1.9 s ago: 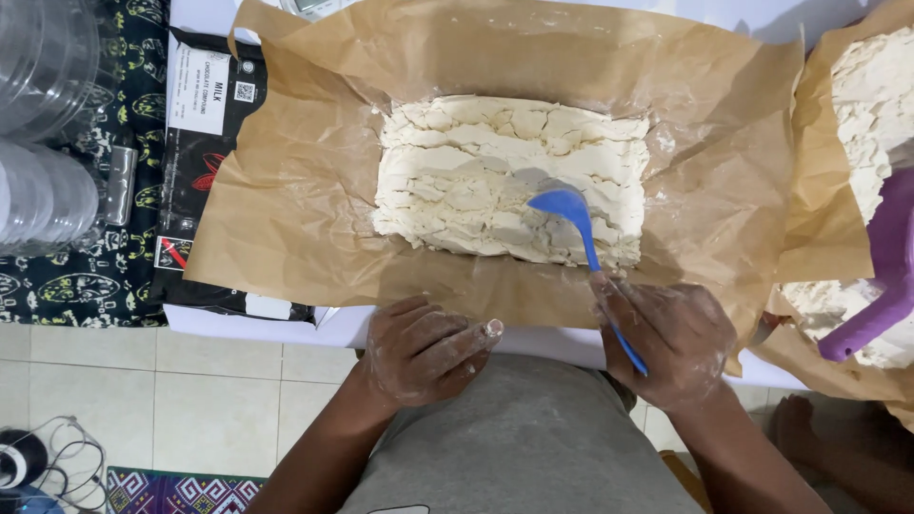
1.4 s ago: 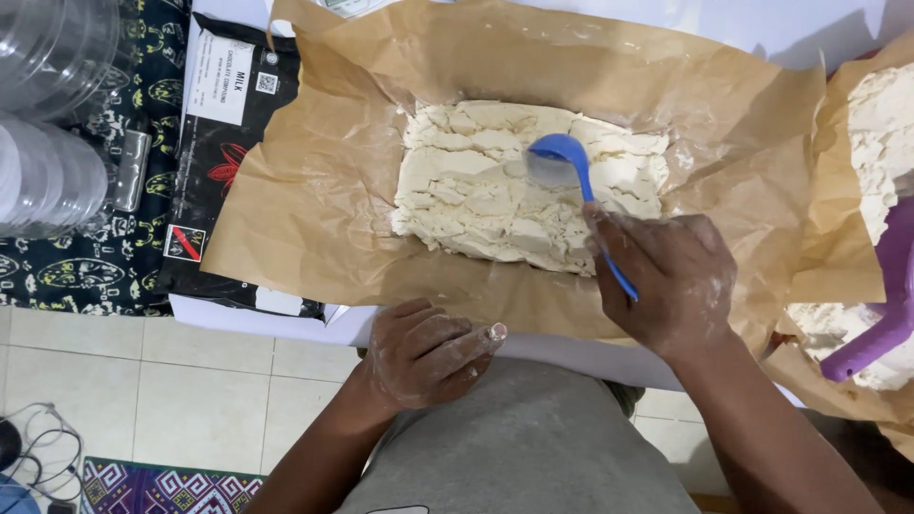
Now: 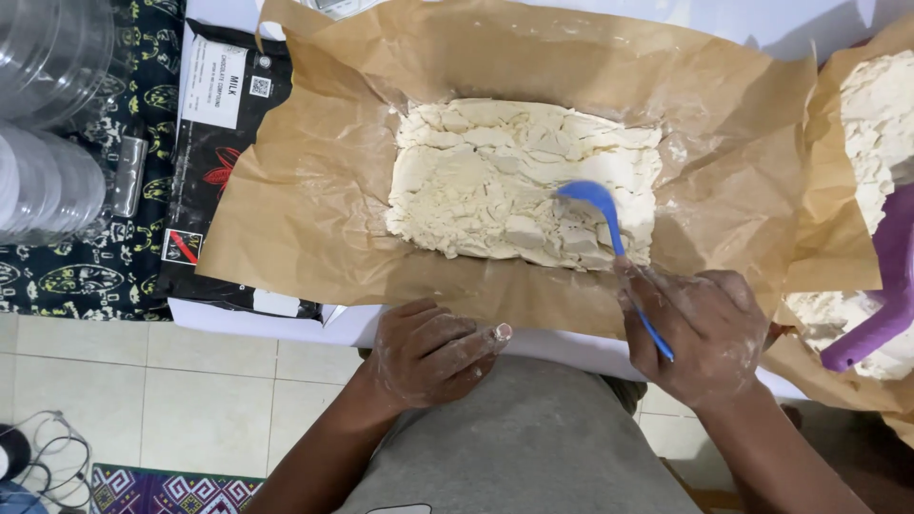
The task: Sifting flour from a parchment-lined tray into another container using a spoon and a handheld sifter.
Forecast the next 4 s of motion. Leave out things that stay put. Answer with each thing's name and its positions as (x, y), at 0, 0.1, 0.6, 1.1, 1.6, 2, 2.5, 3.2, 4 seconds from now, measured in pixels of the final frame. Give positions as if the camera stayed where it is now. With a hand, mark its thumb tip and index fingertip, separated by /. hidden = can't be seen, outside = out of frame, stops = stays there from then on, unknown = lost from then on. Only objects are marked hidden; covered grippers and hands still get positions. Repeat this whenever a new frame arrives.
blue plastic spoon: (613, 226) (608, 241) (629, 196) (558, 178) (590, 121) (758, 157) outside outside outside
purple handheld sifter: (900, 271) (900, 271) (900, 271) (900, 271) (900, 271) (900, 271) (900, 271) outside outside
left hand: (487, 335)/(500, 331) (488, 340)/(503, 331) (484, 344)/(504, 332) (485, 338)/(496, 332) (471, 345)/(484, 334) (508, 340)/(525, 337) (647, 402)/(670, 394) (646, 387)/(677, 385) (633, 393)/(659, 390)
right hand: (631, 292)/(625, 277) (631, 307)/(621, 292) (654, 250)/(638, 231) (583, 225)/(569, 206) (620, 148)/(609, 136) (811, 214)/(803, 185) outside (892, 276)/outside outside

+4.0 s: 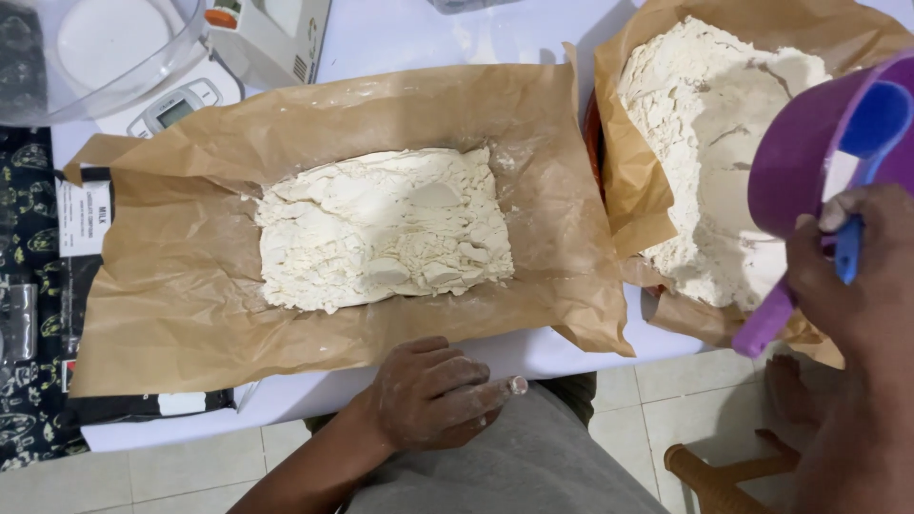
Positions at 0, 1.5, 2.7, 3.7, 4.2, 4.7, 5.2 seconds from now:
blue plastic spoon: (868, 164) (436, 237) (883, 157) (763, 124) (778, 173) (796, 196) (805, 209)
purple handheld sifter: (835, 157) (389, 190) (342, 188) (386, 198) (400, 194) (413, 194) (419, 194)
left hand: (500, 395)/(514, 386) (384, 439)/(396, 378) (359, 418)/(367, 373) (417, 406)/(416, 366) (424, 407)/(424, 366) stops
right hand: (806, 228)/(831, 224) (448, 333)/(440, 287) (908, 208)/(870, 187) (820, 118)/(779, 124) (839, 164)/(801, 172) (874, 185)/(826, 191) (887, 225)/(847, 214)

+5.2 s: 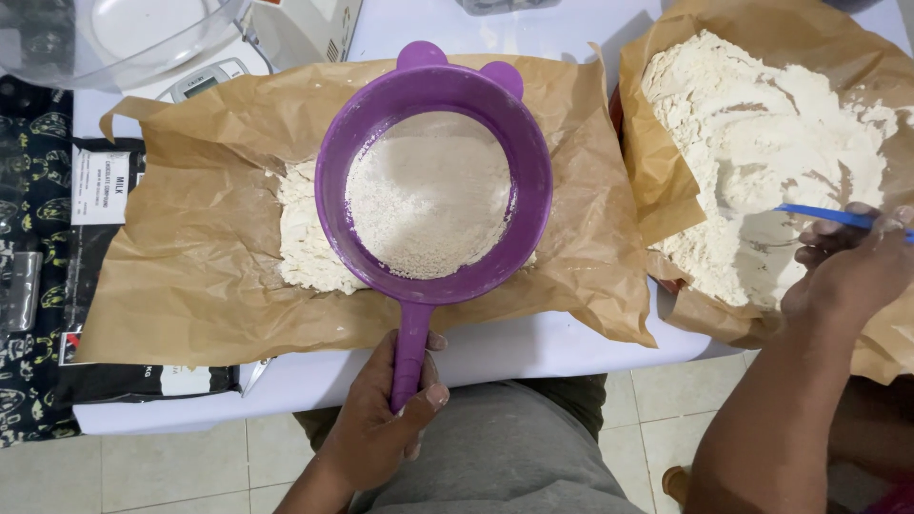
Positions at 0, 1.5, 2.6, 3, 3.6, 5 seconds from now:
blue plastic spoon: (814, 211) (829, 113) (775, 136) (892, 235) (786, 262) (777, 226)
purple handheld sifter: (433, 186) (481, 212) (441, 206) (431, 185) (444, 191) (451, 202)
left hand: (443, 387)/(444, 349) (469, 389)/(486, 361) (438, 383)/(455, 347) (440, 378)/(454, 341) (447, 383)/(461, 345) (452, 386)/(466, 350)
right hand: (895, 227)/(856, 216) (887, 226)/(860, 201) (863, 217)/(820, 188) (881, 287)/(890, 276) (867, 245)/(817, 257) (848, 240)/(809, 232)

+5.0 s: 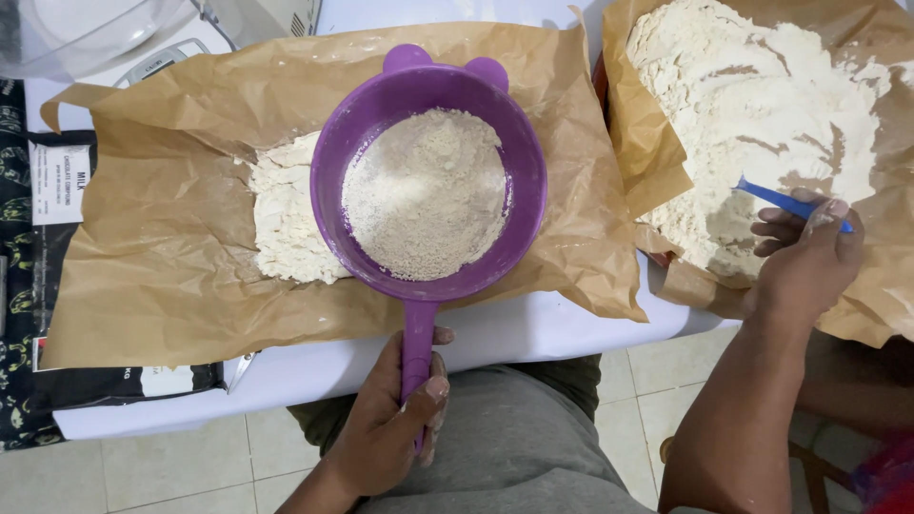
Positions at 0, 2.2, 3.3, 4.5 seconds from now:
blue plastic spoon: (768, 196) (774, 109) (547, 178) (527, 205)
purple handheld sifter: (428, 186) (458, 189) stops
left hand: (437, 377)/(452, 339) (463, 383)/(474, 344) (468, 385)/(479, 348) (471, 390)/(479, 350)
right hand: (841, 207)/(801, 200) (876, 188)/(838, 158) (630, 222)/(607, 200) (617, 233)/(607, 221)

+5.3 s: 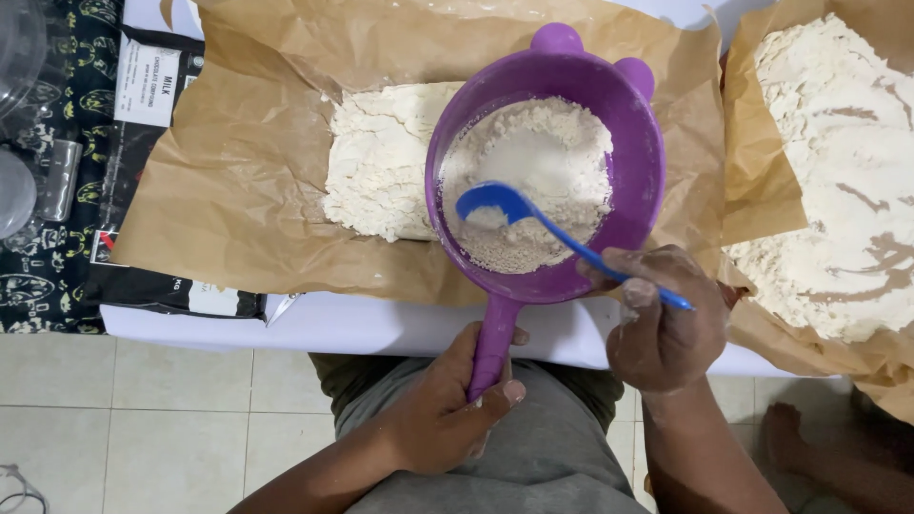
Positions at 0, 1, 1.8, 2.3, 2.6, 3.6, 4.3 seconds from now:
blue plastic spoon: (550, 226) (560, 227) (653, 172) (592, 142) (591, 140) (599, 147) (533, 146)
purple handheld sifter: (543, 180) (527, 175) (517, 141) (537, 163) (536, 171) (539, 175) (508, 163)
left hand: (517, 386)/(527, 346) (517, 391)/(521, 345) (499, 381)/(507, 338) (521, 401)/(528, 350) (536, 412)/(542, 359) (515, 393)/(531, 345) (508, 381)/(521, 338)
right hand: (641, 284)/(628, 263) (632, 286)/(608, 264) (732, 288)/(720, 260) (714, 251)/(696, 208) (736, 228)/(707, 192) (749, 226)/(707, 193) (598, 217)/(569, 195)

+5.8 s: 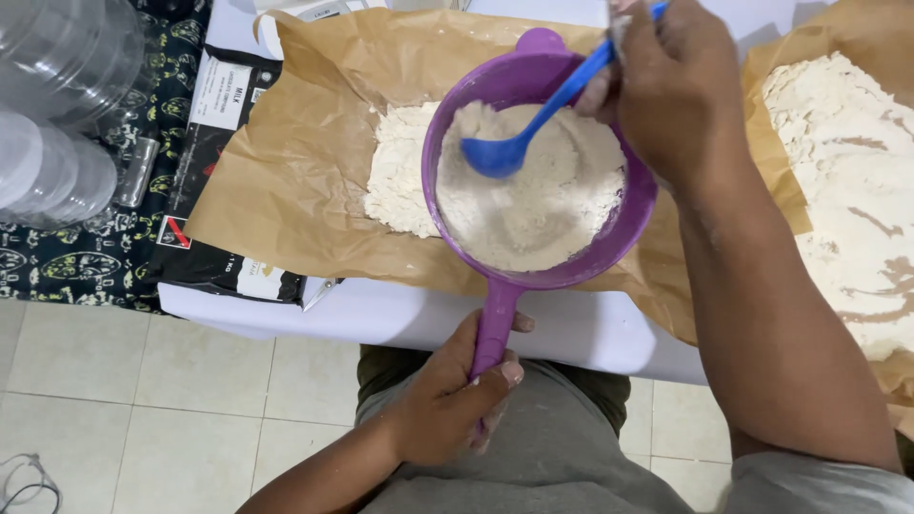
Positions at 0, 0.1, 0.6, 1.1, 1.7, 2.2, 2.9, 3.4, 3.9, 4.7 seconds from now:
blue plastic spoon: (547, 111) (567, 125) (628, 138) (637, 150) (644, 123) (585, 161) (606, 165) (589, 204) (597, 173) (530, 161)
purple handheld sifter: (538, 171) (534, 172) (518, 162) (517, 139) (541, 155) (539, 142) (559, 164) (519, 153) (529, 165) (458, 109)
left hand: (516, 366)/(530, 330) (511, 365)/(527, 328) (497, 365)/(509, 324) (487, 348)/(503, 298) (501, 355)/(518, 313) (497, 338)/(515, 297) (512, 356)/(530, 316) (490, 351)/(507, 308) (502, 360)/(517, 321) (457, 317)/(471, 273)
right hand: (626, 2)/(603, 92) (688, 4)/(647, 60) (791, 121)/(741, 123) (723, 169)/(723, 166) (712, 167)/(692, 136) (670, 214)/(631, 197) (666, 222)/(639, 205) (687, 214)/(655, 211) (660, 200)/(651, 185) unknown

